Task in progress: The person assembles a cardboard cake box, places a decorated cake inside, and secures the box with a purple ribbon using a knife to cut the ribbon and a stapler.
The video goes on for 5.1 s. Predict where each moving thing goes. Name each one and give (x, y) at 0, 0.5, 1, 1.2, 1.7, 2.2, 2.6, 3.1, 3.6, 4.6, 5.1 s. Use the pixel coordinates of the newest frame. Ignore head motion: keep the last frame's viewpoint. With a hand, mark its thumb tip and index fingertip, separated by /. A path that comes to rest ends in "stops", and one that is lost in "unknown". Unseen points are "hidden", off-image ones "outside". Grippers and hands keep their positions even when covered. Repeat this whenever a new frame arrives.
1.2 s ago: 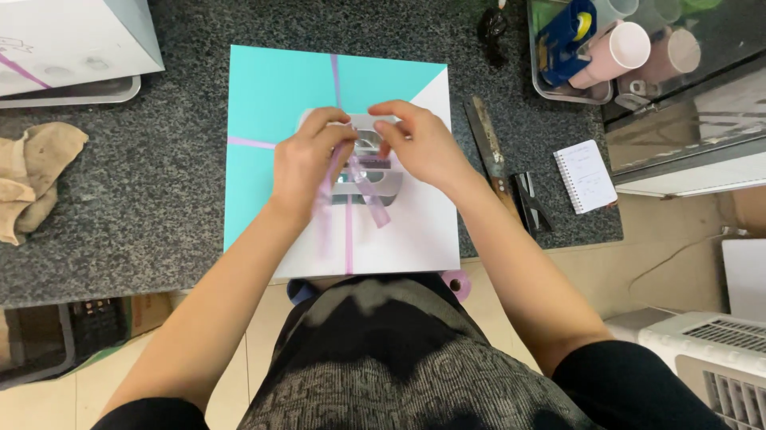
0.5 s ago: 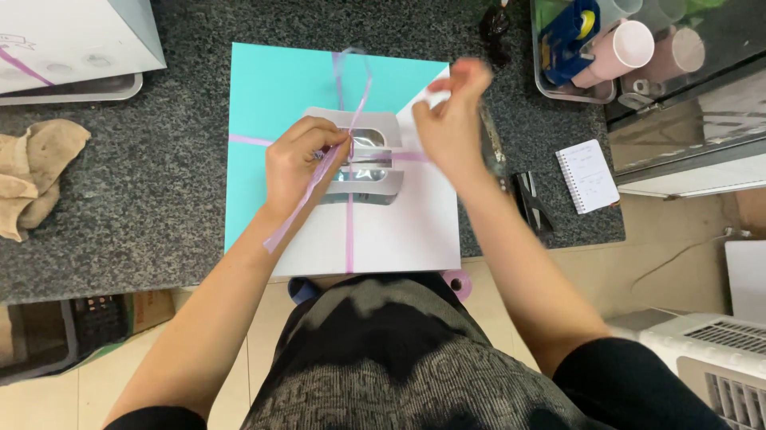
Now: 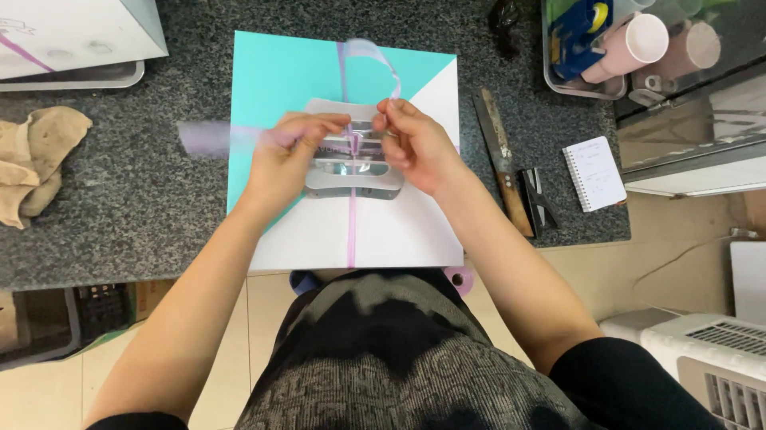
purple ribbon: (353, 143) (350, 158) (349, 162) (350, 160) (352, 161) (353, 162) (353, 161) (353, 158) (353, 158) (359, 159) (357, 144)
left hand: (321, 127)/(334, 136) (290, 129)/(300, 151) (281, 123)/(294, 143) (288, 123)/(301, 132) (230, 130)/(161, 108) (339, 161)/(335, 154) (341, 165)/(332, 158) (332, 153)/(333, 144) (340, 159)/(331, 147) (349, 160)/(336, 171) (338, 137)/(361, 118)
right hand: (395, 102)/(384, 111) (414, 125)/(406, 134) (427, 129)/(419, 128) (431, 120)/(422, 117) (425, 155)/(434, 145) (375, 168)/(374, 152) (373, 169)/(375, 165) (373, 167)/(377, 161) (368, 170)/(378, 163) (388, 163)/(390, 156) (382, 130)/(354, 136)

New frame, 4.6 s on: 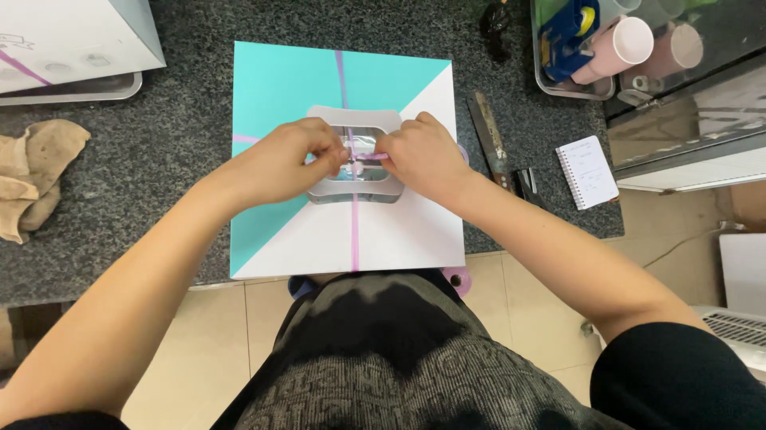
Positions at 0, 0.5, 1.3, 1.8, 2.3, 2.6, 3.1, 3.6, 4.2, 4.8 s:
purple ribbon: (354, 158) (352, 143) (358, 155) (354, 141) (353, 152) (353, 155) (354, 164) (352, 159) (347, 157) (347, 164)
left hand: (344, 159)/(332, 171) (333, 136)/(356, 117) (350, 156)/(359, 144) (351, 138)/(344, 131) (298, 158)/(296, 157) (281, 165)/(278, 163) (291, 159)/(298, 173) (309, 168)/(307, 181) (295, 160)/(289, 176) (258, 162)/(252, 128)
right hand: (384, 161)/(385, 155) (377, 128)/(349, 135) (369, 167)/(373, 160) (362, 128)/(361, 132) (419, 147)/(428, 148) (439, 147)/(443, 147) (438, 145)/(437, 146) (404, 132)/(400, 140) (401, 135)/(401, 140) (411, 107)/(405, 89)

